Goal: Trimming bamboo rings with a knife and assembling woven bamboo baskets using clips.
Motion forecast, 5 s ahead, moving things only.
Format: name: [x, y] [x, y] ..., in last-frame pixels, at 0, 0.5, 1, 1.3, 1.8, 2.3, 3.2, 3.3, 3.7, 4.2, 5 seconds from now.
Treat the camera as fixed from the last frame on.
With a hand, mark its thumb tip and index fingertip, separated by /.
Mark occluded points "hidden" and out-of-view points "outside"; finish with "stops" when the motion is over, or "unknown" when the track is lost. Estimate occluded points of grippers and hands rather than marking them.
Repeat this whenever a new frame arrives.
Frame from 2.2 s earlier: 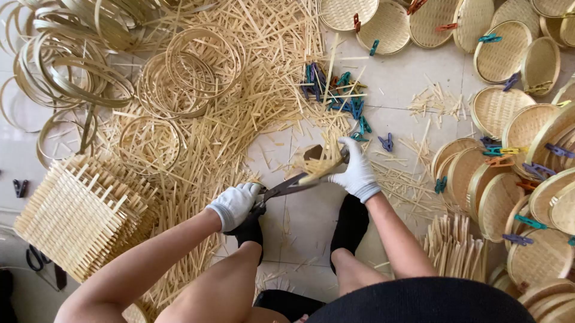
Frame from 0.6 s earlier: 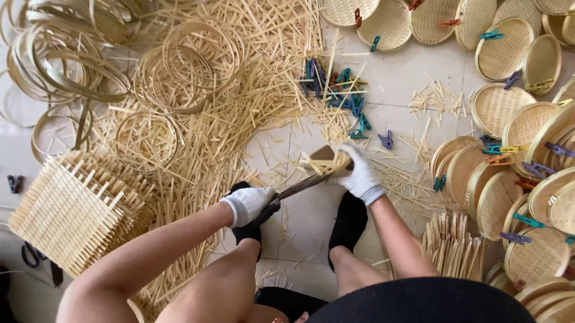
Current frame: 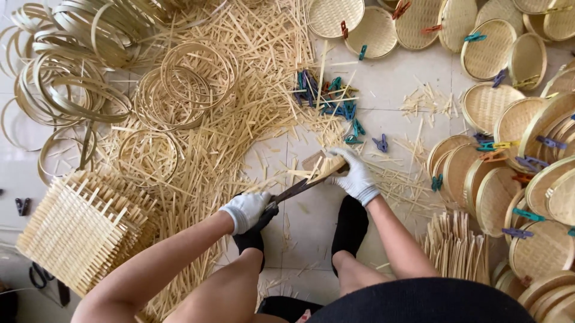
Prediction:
large black scissors: [279, 199] [282, 199] [282, 198] [290, 202] [277, 210] [285, 208] [279, 206] [278, 207] [284, 204] [285, 201] [282, 207]
round woven bamboo tray: [328, 168] [333, 163] [327, 167] [331, 170] [331, 172] [329, 177] [329, 175] [329, 178] [326, 178] [327, 177] [322, 182]
left hand: [275, 209]/[265, 204] [275, 202]/[268, 205] [280, 206]/[271, 201] [287, 210]/[287, 203] [268, 214]/[266, 218] [281, 214]/[273, 212] [274, 213]/[267, 211] [270, 214]/[264, 213] [279, 211]/[272, 208] [282, 212]/[277, 199] [276, 212]/[271, 210]
right hand: [323, 184]/[331, 150] [320, 182]/[340, 142] [323, 178]/[328, 150] [325, 186]/[339, 148] [331, 184]/[345, 143] [324, 192]/[340, 153] [325, 189]/[332, 165] stops

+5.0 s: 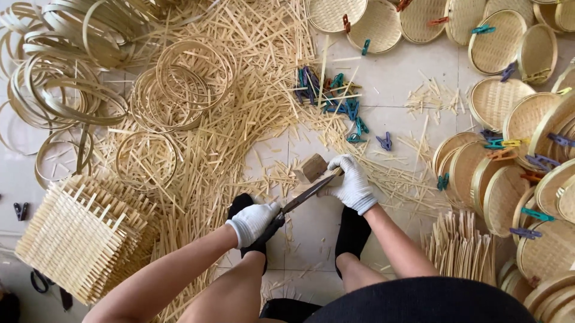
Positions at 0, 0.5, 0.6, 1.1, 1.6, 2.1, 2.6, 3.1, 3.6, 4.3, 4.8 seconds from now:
large black scissors: [284, 211] [246, 224] [249, 220] [229, 174] [226, 181] stops
round wooden mold with block handle: [312, 169] [325, 188] [326, 190] [316, 177] [308, 189] [306, 200] [308, 201] [308, 203] [317, 201] [247, 126] [244, 132]
round woven bamboo tray: [323, 185] [327, 202] [329, 205] [319, 193] hidden hidden hidden hidden [313, 215] [313, 203] [310, 201]
left hand: [277, 216]/[272, 214] [236, 233]/[232, 225] [241, 225]/[233, 221] [246, 199]/[239, 193] [286, 183]/[286, 170] [292, 174]/[295, 172] [303, 174]/[304, 177] [301, 175]/[304, 183] [315, 214]/[330, 205] [264, 141]/[247, 114] [299, 176]/[296, 175]
right hand: [319, 195]/[330, 168] [349, 181]/[358, 162] [352, 184]/[350, 171] [337, 181]/[341, 166] [329, 193]/[330, 178] [324, 178]/[321, 176] [328, 181]/[325, 182] [329, 182]/[324, 183] [329, 179]/[331, 179] [329, 179]/[328, 178] [311, 173]/[315, 171]

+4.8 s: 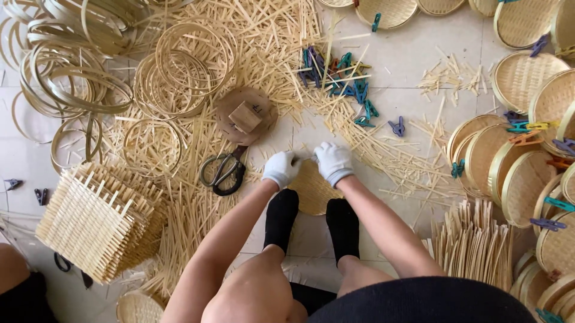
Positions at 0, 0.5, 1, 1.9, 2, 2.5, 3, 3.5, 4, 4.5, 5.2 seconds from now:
round woven bamboo tray: [312, 187] [315, 182] [309, 184] [311, 189] [310, 186] [311, 189] [309, 181] [324, 170] [324, 172] [319, 177] [315, 182]
left hand: [300, 161]/[298, 160] [291, 173]/[286, 169] [296, 159]/[302, 154] [299, 164]/[299, 161] [301, 162]/[298, 160] [298, 163]/[297, 161] [298, 161]/[296, 158] [300, 163]/[295, 160] [304, 160]/[298, 153] [296, 161]/[296, 158] [293, 165]/[297, 156]
right hand: [313, 157]/[317, 155] [337, 174]/[343, 170] [330, 160]/[334, 159] [318, 159]/[321, 160] [322, 158]/[321, 156] [336, 176]/[342, 174] [327, 161]/[329, 158] [460, 268]/[472, 260] [483, 268]/[490, 263] [423, 199]/[426, 187] [333, 157]/[330, 157]

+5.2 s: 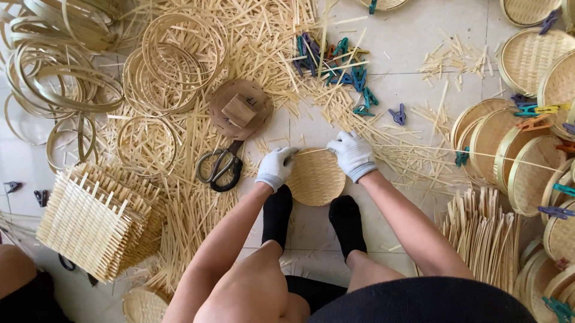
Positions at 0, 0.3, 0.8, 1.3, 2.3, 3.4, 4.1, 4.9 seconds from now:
long thin bamboo strip: [431, 149] [317, 152] [316, 155] [378, 184] [375, 186] [365, 106] [319, 153] [311, 153]
teal plastic clip: [363, 111] [363, 111] [363, 111] [363, 111] [347, 134] [296, 184] [293, 193] [295, 202]
left hand: [293, 160]/[296, 150] [299, 163]/[298, 156] [295, 161]/[299, 156] [300, 159]/[299, 157] [301, 161]/[299, 158] [299, 162]/[294, 158] [295, 172]/[290, 169] [300, 159]/[303, 154]
right hand: [334, 150]/[330, 150] [331, 153]/[329, 150] [325, 159]/[330, 154] [329, 151]/[334, 143] [345, 140]/[346, 130] [304, 154]/[307, 154] [338, 159]/[339, 156] [320, 157]/[321, 153]

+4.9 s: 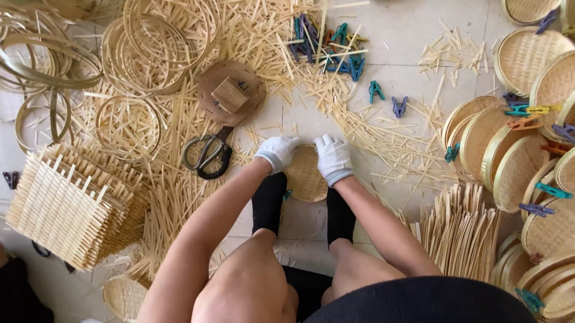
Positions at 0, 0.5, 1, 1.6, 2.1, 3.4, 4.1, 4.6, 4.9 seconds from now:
teal plastic clip: [287, 194] [313, 196] [320, 203] [320, 200] hidden [327, 158] hidden hidden hidden
left hand: [296, 151]/[299, 145] [289, 154]/[290, 148] [288, 161]/[290, 145] [318, 144]/[323, 142] [286, 166]/[285, 146] [288, 160]/[294, 152] [288, 162]/[291, 157] stops
right hand: [316, 150]/[317, 145] [322, 137]/[329, 135] [327, 154]/[328, 146] [329, 154]/[332, 148] [322, 152]/[324, 145] [319, 162]/[331, 151] [311, 158]/[313, 148] [315, 155]/[313, 151] [314, 156]/[315, 152]

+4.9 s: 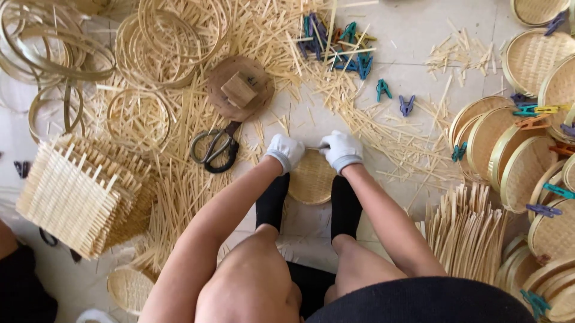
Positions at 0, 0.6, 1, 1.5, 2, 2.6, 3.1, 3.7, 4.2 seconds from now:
round woven bamboo tray: [312, 176] [312, 177] [314, 179] [317, 144] [304, 172] [294, 180] [296, 193] [332, 151] [370, 115]
teal plastic clip: hidden [325, 155] [319, 155] [352, 132] [325, 203] [316, 215] [311, 230] [303, 169] [337, 142]
left hand: [297, 152]/[295, 152] [299, 155]/[297, 154] [308, 154]/[306, 151] [298, 127]/[299, 120] [287, 152]/[290, 145] [282, 153]/[289, 150] [288, 164]/[293, 160] [293, 182]/[294, 183] [296, 182]/[297, 186]
right hand: [320, 150]/[321, 146] [325, 155]/[328, 148] [325, 155]/[322, 149] [345, 139]/[344, 135] [339, 148]/[330, 139] [315, 149]/[314, 145] [309, 161]/[311, 157] [359, 151]/[361, 141] [402, 105]/[401, 105]

